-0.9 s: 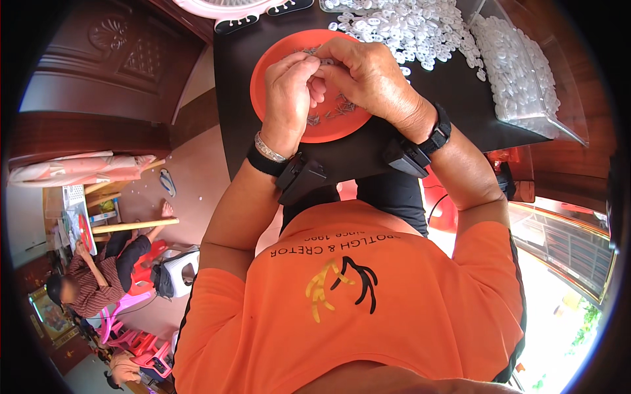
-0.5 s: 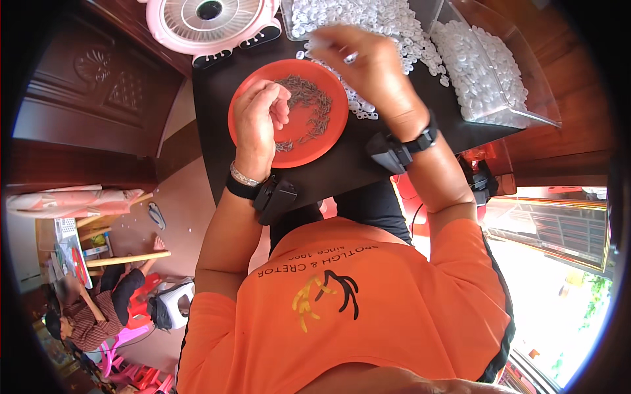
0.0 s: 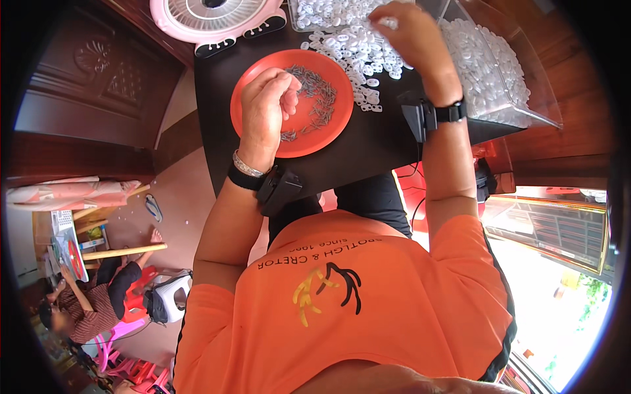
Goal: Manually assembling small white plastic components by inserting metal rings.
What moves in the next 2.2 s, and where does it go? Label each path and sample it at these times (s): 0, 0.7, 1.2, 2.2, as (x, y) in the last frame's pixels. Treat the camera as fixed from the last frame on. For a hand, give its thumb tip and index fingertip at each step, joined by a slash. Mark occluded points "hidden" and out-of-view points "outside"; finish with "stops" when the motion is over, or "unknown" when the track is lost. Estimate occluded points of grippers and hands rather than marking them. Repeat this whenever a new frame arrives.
right hand: (387, 22)/(391, 16) (380, 59)/(378, 50) (375, 60)/(370, 51) (362, 46)/(364, 44)

